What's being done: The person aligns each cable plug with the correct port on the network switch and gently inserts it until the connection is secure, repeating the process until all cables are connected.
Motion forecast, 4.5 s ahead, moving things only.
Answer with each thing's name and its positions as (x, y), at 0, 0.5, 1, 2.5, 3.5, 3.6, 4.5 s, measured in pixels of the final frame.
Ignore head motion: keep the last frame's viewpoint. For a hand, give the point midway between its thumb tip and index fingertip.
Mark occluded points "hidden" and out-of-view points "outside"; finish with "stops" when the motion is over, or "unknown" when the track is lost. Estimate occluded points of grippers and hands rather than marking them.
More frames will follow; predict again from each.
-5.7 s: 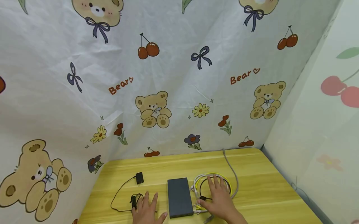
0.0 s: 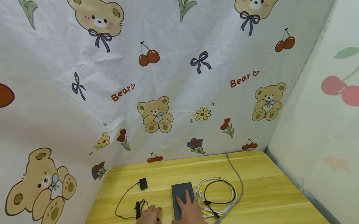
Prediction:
left hand: (164, 221) (162, 221) (159, 223) (168, 217) (169, 216) (169, 216) (172, 216)

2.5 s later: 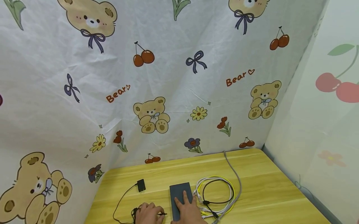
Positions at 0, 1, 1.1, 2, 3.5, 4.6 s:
left hand: (166, 218) (167, 217) (168, 217) (170, 217) (173, 220) (173, 220)

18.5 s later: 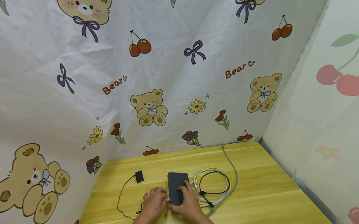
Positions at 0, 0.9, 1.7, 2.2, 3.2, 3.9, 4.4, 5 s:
left hand: (172, 203) (172, 203) (171, 208) (171, 208) (178, 193) (181, 194) (183, 192) (189, 195)
right hand: (175, 198) (175, 199) (174, 200) (173, 201) (184, 197) (200, 190) (205, 195) (204, 194)

